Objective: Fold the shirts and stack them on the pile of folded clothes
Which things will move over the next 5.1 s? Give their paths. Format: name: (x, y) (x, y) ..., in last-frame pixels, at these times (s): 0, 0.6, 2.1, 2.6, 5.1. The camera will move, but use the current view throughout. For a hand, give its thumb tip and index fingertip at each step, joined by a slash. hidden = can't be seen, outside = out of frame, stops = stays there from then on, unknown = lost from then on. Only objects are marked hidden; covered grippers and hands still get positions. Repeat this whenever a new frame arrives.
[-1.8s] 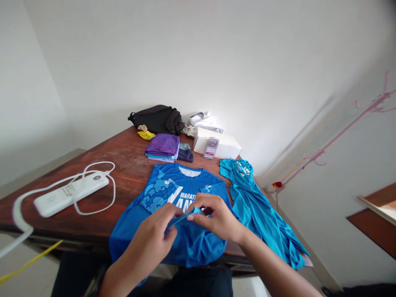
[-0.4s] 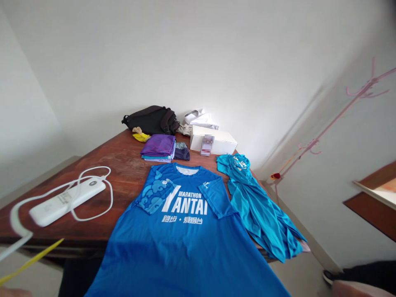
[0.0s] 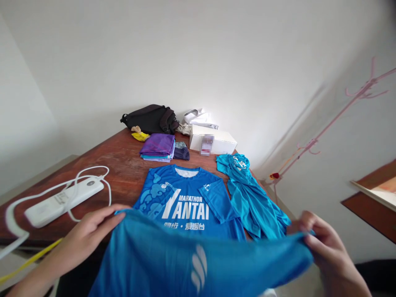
blue Yantai marathon T-shirt: (189, 235) (183, 208) (184, 203) (186, 203) (193, 237)
left hand: (129, 206)/(133, 204) (150, 159)/(150, 162) (118, 237)/(112, 223) (128, 230)/(118, 227) unknown
right hand: (290, 221)/(291, 224) (225, 169)/(227, 170) (241, 229)/(240, 227) (240, 230)/(242, 236) (269, 183)/(267, 182)

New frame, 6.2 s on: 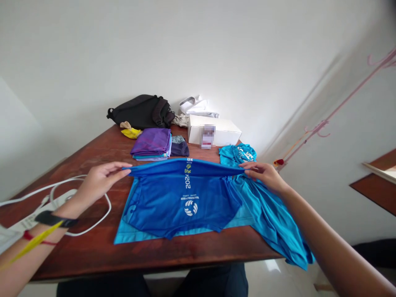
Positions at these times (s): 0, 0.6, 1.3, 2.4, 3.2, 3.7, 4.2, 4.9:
blue Yantai marathon T-shirt: (186, 198) (187, 214) (187, 214) (185, 213) (183, 197) (182, 195) (183, 195) (186, 196)
left hand: (131, 170)/(132, 167) (104, 250)/(116, 248) (96, 250)/(110, 245) (143, 190)/(135, 189) (179, 193)/(177, 178) (158, 193)/(154, 176) (160, 193)/(152, 176) (198, 189)/(199, 182)
right hand: (245, 171)/(243, 171) (261, 221)/(257, 220) (262, 230)/(256, 229) (228, 184)/(232, 185) (192, 190)/(195, 177) unknown

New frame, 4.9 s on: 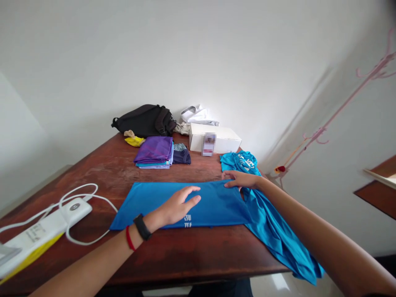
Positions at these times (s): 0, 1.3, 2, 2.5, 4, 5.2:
blue Yantai marathon T-shirt: (189, 205) (156, 207) (154, 204) (155, 204) (157, 205) (171, 204)
left hand: (201, 197)/(202, 190) (144, 187)/(147, 192) (134, 186)/(137, 177) (161, 199)/(163, 185) (180, 194)/(178, 186) (192, 182)/(194, 181)
right hand: (224, 187)/(222, 182) (166, 191)/(170, 189) (171, 196)/(175, 180) unknown

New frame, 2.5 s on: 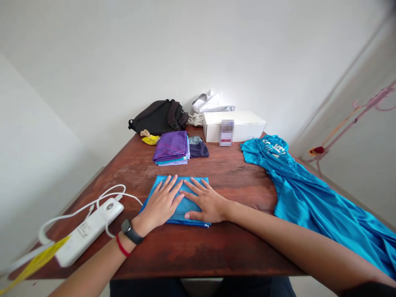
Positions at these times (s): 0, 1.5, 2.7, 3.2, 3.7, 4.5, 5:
blue Yantai marathon T-shirt: (178, 200) (182, 201) (195, 200) (200, 181) (183, 164) (169, 148) (170, 146)
left hand: (183, 195)/(183, 181) (202, 189)/(199, 181) (214, 177)/(215, 176) (202, 150)/(201, 151) (174, 134)/(171, 140) (158, 144)/(155, 150) (164, 146)/(163, 144)

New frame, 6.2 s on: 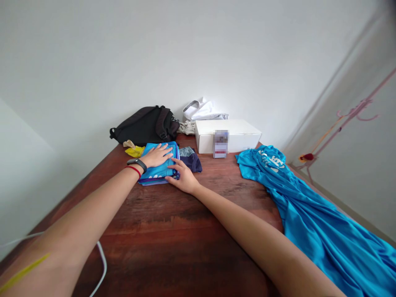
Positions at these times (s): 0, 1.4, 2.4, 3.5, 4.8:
right hand: (166, 178)/(166, 168) (171, 211)/(167, 182) (180, 249)/(175, 209) (181, 247)/(175, 207) (194, 211)/(196, 181)

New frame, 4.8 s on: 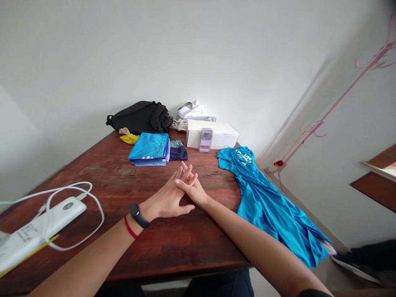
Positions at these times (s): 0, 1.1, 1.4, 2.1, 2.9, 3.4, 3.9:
turquoise T-shirt with white print: (265, 201) (265, 201) (265, 201) (265, 201) (265, 201) (265, 201) (257, 202)
left hand: (192, 204)/(197, 174) (191, 213)/(192, 180) (195, 203)/(196, 174) (195, 207)/(197, 176) (167, 180)/(169, 184) (171, 184)/(177, 190) (175, 189)/(182, 197)
right hand: (176, 179)/(181, 162) (173, 188)/(173, 170) (174, 183)/(177, 166) (179, 181)/(176, 175) (179, 179)/(173, 182) (179, 183)/(175, 186) (225, 156)/(225, 155)

